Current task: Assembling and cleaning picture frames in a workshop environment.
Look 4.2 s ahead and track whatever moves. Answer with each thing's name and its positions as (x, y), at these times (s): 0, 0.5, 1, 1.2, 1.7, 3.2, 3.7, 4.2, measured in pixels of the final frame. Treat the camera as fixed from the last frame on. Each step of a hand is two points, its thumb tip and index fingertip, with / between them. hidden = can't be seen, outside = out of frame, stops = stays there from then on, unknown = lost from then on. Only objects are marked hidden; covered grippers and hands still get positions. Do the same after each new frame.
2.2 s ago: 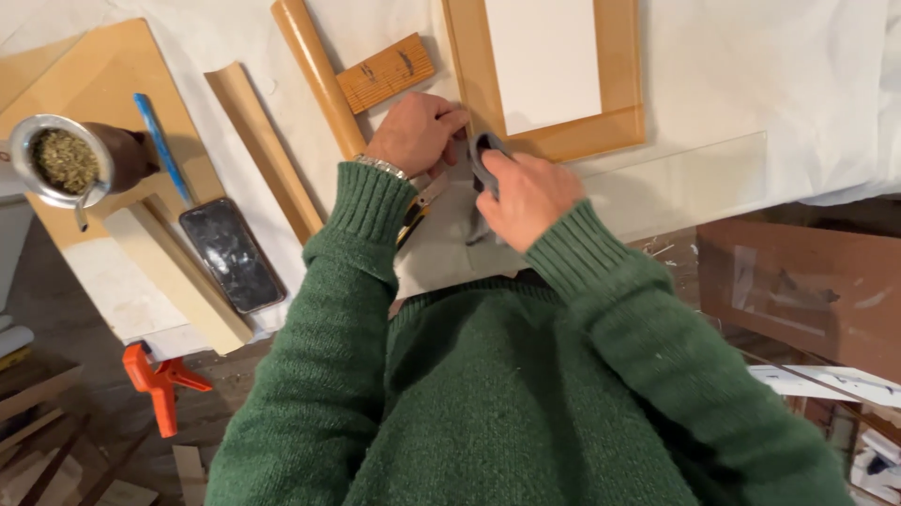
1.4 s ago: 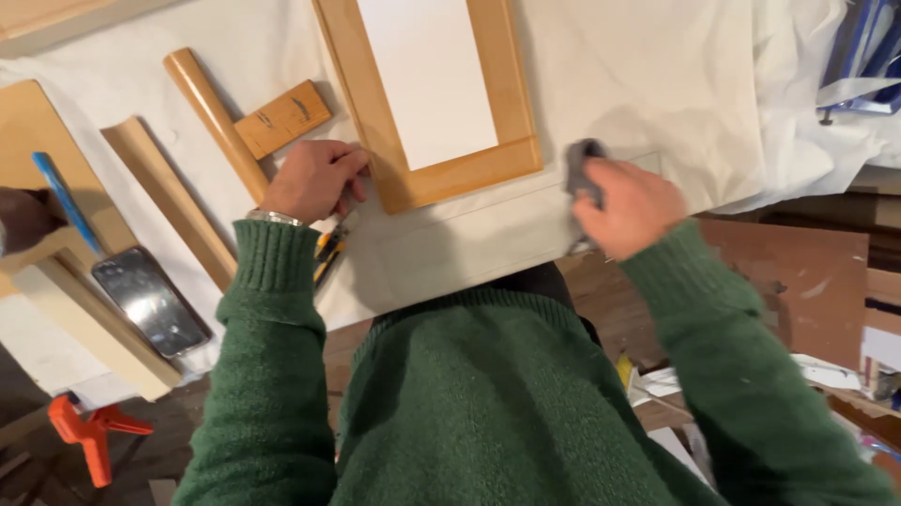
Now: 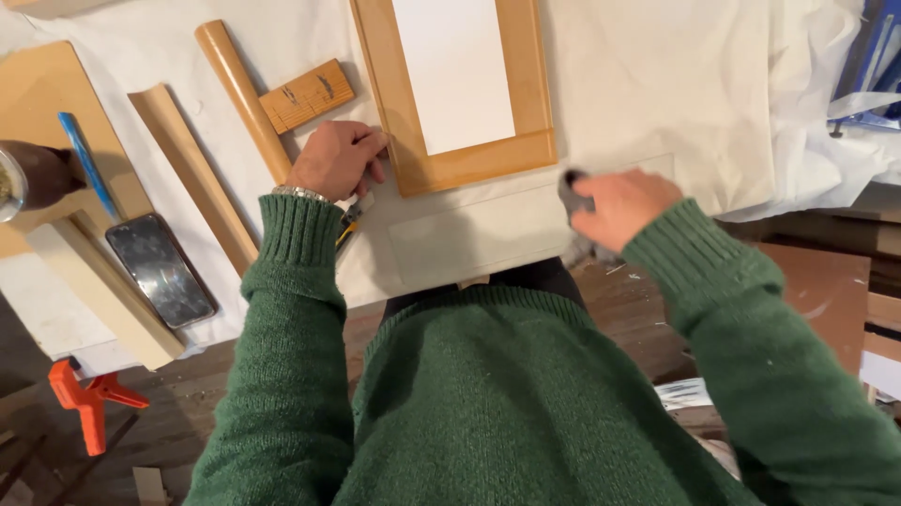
gray cleaning cloth: (577, 201) (572, 196) (427, 216) (413, 215) outside stops
picture frame with brown taped back: (453, 73) (453, 73) (453, 73) (453, 73) (453, 73) (500, 111) (493, 77) (475, 81)
left hand: (383, 136)/(384, 162) (380, 138)/(382, 162) (378, 136)/(382, 159) (375, 137)/(381, 163) (340, 134)/(328, 108) (407, 96)/(420, 81) (382, 93)/(388, 62) (368, 116)/(369, 79)
right hand: (575, 202)/(579, 184) (570, 201)/(572, 189) (445, 233)/(448, 211) (423, 235)/(428, 215) (691, 112)/(745, 8) (587, 115)/(579, 85) (611, 83)/(592, 46) (592, 57)/(561, 31)

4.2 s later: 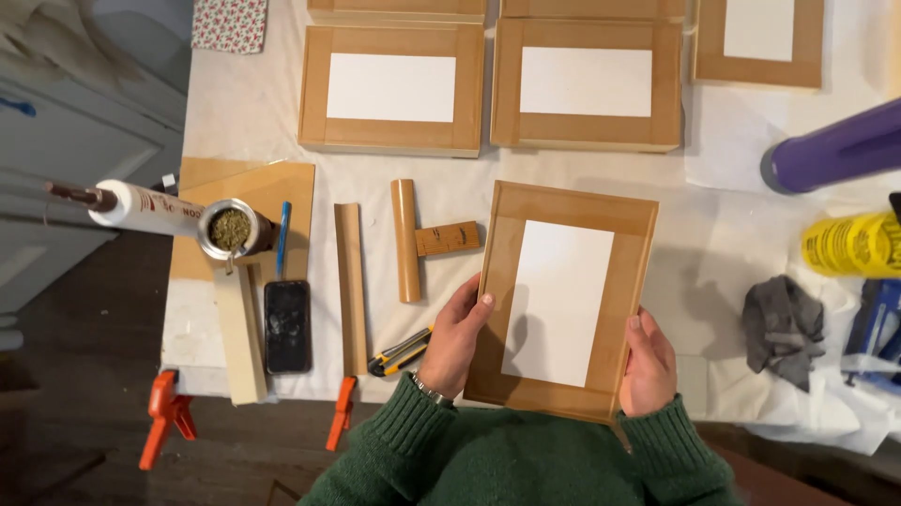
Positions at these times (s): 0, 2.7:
picture frame with brown taped back: (559, 302) outside
left hand: (488, 297)/(490, 273) outside
right hand: (635, 318)/(615, 293) outside/(459, 504)

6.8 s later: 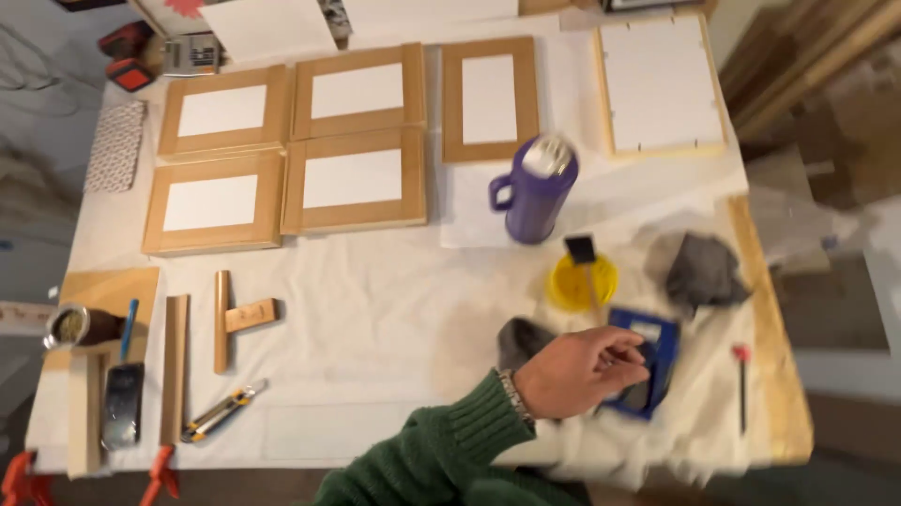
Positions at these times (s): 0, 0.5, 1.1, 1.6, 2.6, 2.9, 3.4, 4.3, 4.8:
light wood frame with white backing: (657, 84) (657, 84) (618, 92) (770, 98) (397, 352) stops
brown paper tape strip: (175, 368) (175, 368) (175, 368) (175, 368) (175, 368) (175, 368) (175, 368) (102, 476) outside
left hand: (641, 385)/(640, 355) (643, 152)/(626, 143) (576, 106)/(550, 118) (749, 151)/(687, 112) (437, 410)/(439, 389) (441, 396)/(449, 385) (258, 491)/(250, 491) (118, 505)/outside outside

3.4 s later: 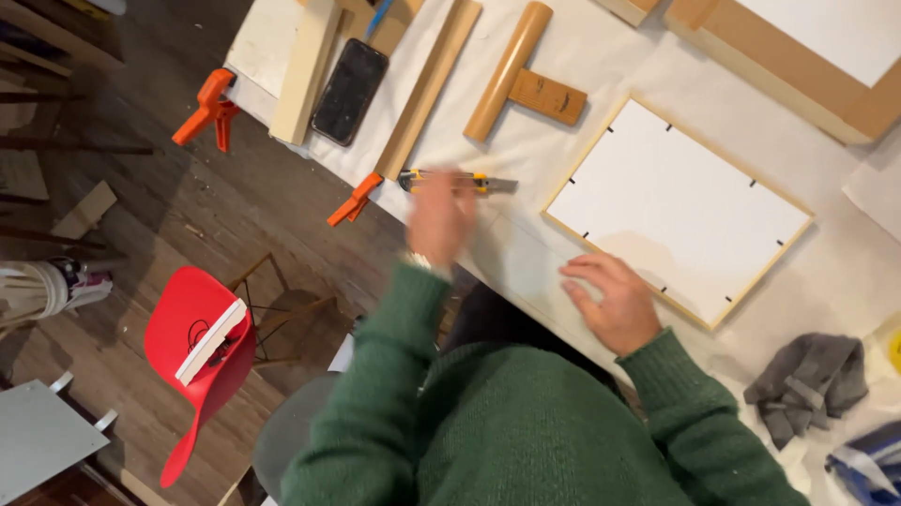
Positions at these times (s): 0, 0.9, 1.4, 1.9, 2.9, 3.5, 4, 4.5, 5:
brown paper tape strip: (429, 87) (402, 41) (514, 245) (535, 308) (619, 304) stops
yellow and black utility knife: (462, 183) (462, 183) (462, 183) (462, 183) (462, 183) (462, 183) (462, 183) (515, 201) (521, 248)
black foam brush with wooden handle: hidden hidden hidden hidden outside outside outside (769, 362) (586, 307)
left hand: (477, 198)/(470, 190) (379, 74)/(371, 84) (464, 226)/(464, 227) (474, 262)/(485, 243) (549, 239)/(559, 237) (558, 225)/(562, 218) (508, 218)/(529, 191) (499, 218)/(510, 191) (495, 247)/(529, 239)
right hand: (569, 288)/(568, 273) (427, 215)/(431, 205) (580, 258)/(569, 254) (597, 362)/(605, 356) outside outside outside unknown

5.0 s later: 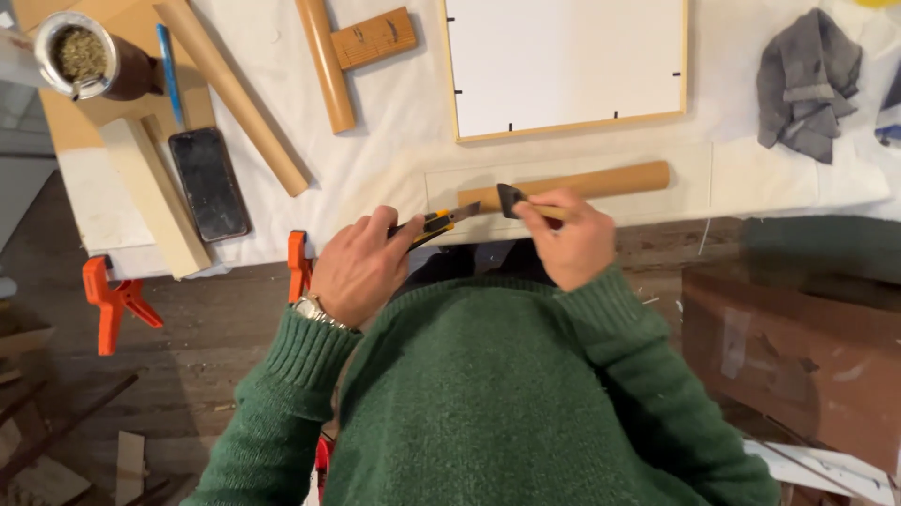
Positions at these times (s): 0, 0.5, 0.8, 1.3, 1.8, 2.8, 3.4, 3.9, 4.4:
yellow and black utility knife: (427, 225) (407, 228) (408, 228) (409, 227) (406, 229) (356, 182) (355, 193) stops
black foam brush with wooden handle: (532, 207) (673, 181) (525, 193) (574, 173) (623, 183) (517, 157) (428, 217) (524, 196) (537, 188)
left hand: (402, 253)/(418, 218) (379, 249)/(399, 217) (381, 250)/(401, 216) (383, 248)/(403, 215) (378, 248)/(399, 214) (356, 223)/(326, 175) (356, 231)/(330, 183) stops
right hand: (526, 203)/(543, 196) (666, 185)/(683, 190) (539, 204)/(536, 197) (589, 190)/(586, 184) (627, 205)/(628, 194) (520, 209)/(530, 213) (450, 235)/(461, 231) (527, 230)/(533, 238) (536, 226)/(545, 228)

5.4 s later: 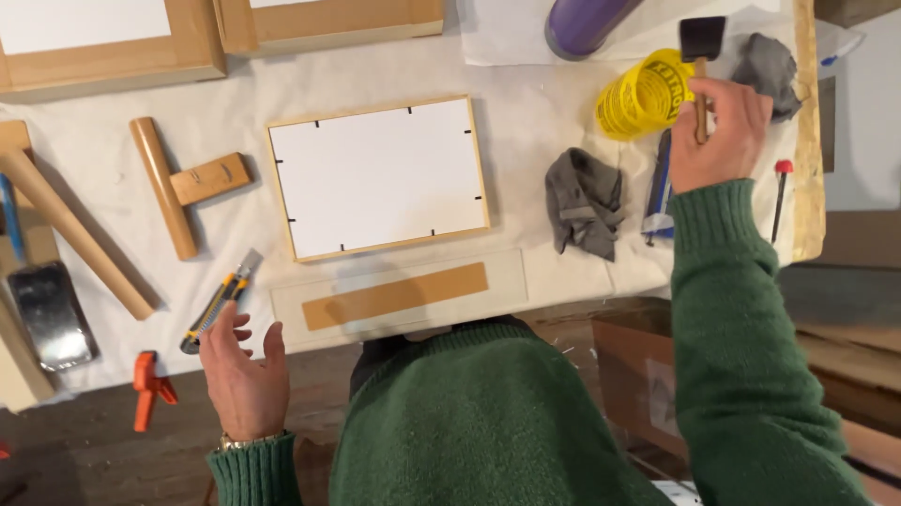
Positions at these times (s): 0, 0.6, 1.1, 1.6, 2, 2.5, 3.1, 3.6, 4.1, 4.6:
brown paper tape strip: (396, 295) (396, 295) (418, 297) (413, 302) (419, 302) (411, 308) (440, 199) (449, 197) stops
black foam brush with wooden handle: (701, 65) (666, 100) (666, 100) (666, 100) (666, 100) (666, 100) hidden hidden hidden hidden
left hand: (277, 328)/(232, 302) (299, 348)/(250, 329) (291, 355)/(244, 335) (289, 357)/(240, 338) (304, 357)/(255, 340) (385, 342)/(351, 316) (352, 228)/(331, 214) (361, 230)/(337, 214) (346, 233)/(320, 216) (443, 256)/(390, 214)
right hand: (699, 116)/(701, 94) (540, 267)/(528, 266) (535, 276)/(530, 275) (541, 272)/(541, 267) (537, 271)/(535, 263) (502, 266)/(498, 259) (545, 167)/(549, 161) (538, 176)/(546, 164) stops

